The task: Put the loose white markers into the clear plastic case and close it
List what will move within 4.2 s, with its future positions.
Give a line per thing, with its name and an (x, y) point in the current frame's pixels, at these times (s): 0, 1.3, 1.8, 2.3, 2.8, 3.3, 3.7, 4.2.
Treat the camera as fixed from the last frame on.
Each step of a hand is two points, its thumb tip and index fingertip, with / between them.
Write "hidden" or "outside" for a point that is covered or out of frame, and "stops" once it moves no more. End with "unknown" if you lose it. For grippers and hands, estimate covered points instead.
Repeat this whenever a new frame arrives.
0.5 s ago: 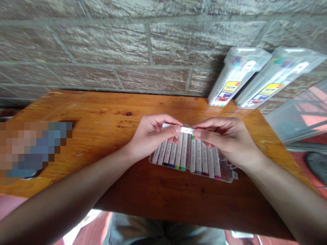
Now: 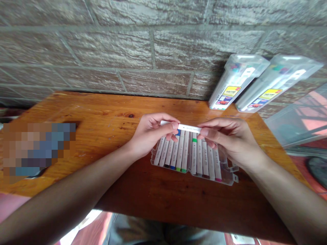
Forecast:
left hand: (182, 125)/(181, 124) (178, 119)/(177, 120) stops
right hand: (199, 132)/(198, 128) (213, 129)/(207, 120) (211, 126)/(206, 121) stops

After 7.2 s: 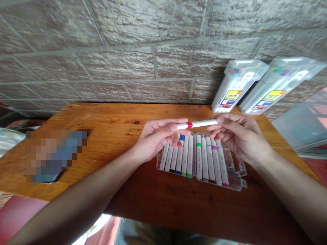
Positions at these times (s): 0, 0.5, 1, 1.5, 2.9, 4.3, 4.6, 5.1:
white marker with red band: (197, 124) (195, 124) (193, 125) (197, 131) (200, 140) (193, 131) stops
left hand: (179, 126)/(187, 120) (180, 124)/(186, 119) (184, 126)/(185, 123) (189, 133)/(187, 130) (192, 142)/(192, 140) (180, 125)/(183, 128) (178, 123)/(181, 126) (177, 123)/(181, 126)
right hand: (215, 118)/(214, 121) (216, 119)/(214, 121) (214, 121)/(213, 123) (201, 134)/(203, 132) (196, 144)/(196, 142) (207, 133)/(202, 128) (211, 132)/(205, 126) (213, 136)/(206, 126)

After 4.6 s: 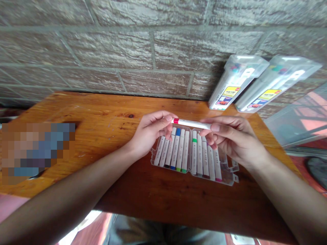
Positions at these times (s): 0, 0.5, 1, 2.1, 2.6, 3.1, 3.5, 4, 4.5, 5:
white marker with red band: (190, 124) (190, 124) (191, 124) (195, 120) (199, 120) (199, 120) (198, 120) (197, 121) stops
left hand: (175, 117)/(178, 120) (174, 117)/(178, 121) (175, 117)/(178, 121) (177, 118)/(183, 117) (179, 125)/(186, 115) (181, 127)/(187, 114) (179, 121)/(187, 116) (176, 117)/(185, 116) (180, 122)/(186, 116) (181, 122)/(183, 117)
right hand: (208, 127)/(203, 122) (211, 132)/(204, 122) (213, 132)/(203, 122) (213, 117)/(212, 114) (215, 115)/(212, 114) stops

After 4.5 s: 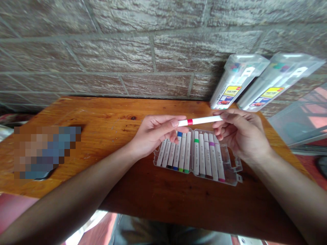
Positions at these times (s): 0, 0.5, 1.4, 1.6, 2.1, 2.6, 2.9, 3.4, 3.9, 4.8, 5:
white marker with red band: (198, 120) (196, 121) (193, 124) (194, 124) (198, 132) (198, 139) (198, 139) (197, 139) (196, 137) (195, 134) (193, 132)
left hand: (181, 122)/(186, 117) (182, 123)/(184, 118) (183, 125)/(182, 123) (185, 127)/(182, 125) (190, 135)/(185, 131) (191, 141)/(191, 141) (190, 141)/(191, 142) (190, 142)/(190, 141) (190, 139)/(188, 138) (187, 129)/(183, 133) (182, 125)/(179, 129)
right hand: (219, 115)/(215, 114) (217, 116)/(214, 114) (213, 118)/(212, 118) (211, 122)/(210, 121) (197, 134)/(199, 130) (192, 143)/(196, 140) (192, 142)/(196, 141) (193, 143)/(195, 140) (193, 141)/(193, 134) (198, 136)/(194, 129) (199, 136)/(195, 129)

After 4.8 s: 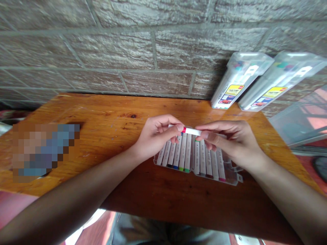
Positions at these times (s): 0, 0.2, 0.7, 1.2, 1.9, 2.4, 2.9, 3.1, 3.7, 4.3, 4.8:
white marker with red band: (197, 133) (194, 131) (190, 126) (189, 126) (189, 126) (193, 121) (193, 119) (196, 118) (199, 119) (196, 120) (195, 121)
left hand: (189, 128)/(184, 131) (183, 123)/(180, 128) (177, 117)/(176, 122) (177, 117)/(176, 122) (177, 116)/(176, 121) (176, 113)/(181, 115) (177, 113)/(183, 112) (179, 116)/(186, 112) (180, 121)/(191, 114) (182, 120)/(187, 115) (183, 121)/(185, 117)
right hand: (200, 135)/(196, 128) (200, 135)/(196, 128) (205, 131)/(199, 124) (210, 132)/(202, 123) (212, 131)/(205, 123) (216, 121)/(210, 116) (212, 118)/(212, 115) (213, 115)/(211, 114) (213, 115)/(212, 114) (214, 114)/(214, 115) (212, 118)/(212, 117)

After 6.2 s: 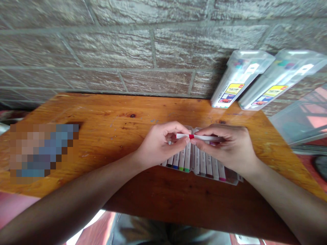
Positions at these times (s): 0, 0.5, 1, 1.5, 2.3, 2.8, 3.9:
white marker with red band: (199, 137) (199, 134) (197, 128) (190, 124) stops
left hand: (192, 141)/(191, 138) (192, 137)/(189, 134) (189, 129)/(183, 126) (180, 119)/(177, 118) (176, 115)/(174, 116) stops
right hand: (192, 141)/(196, 139) (195, 138)/(194, 134) (197, 134)/(197, 126) (200, 131)/(198, 124) (205, 131)/(200, 121) (207, 131)/(201, 122) (215, 127)/(206, 119)

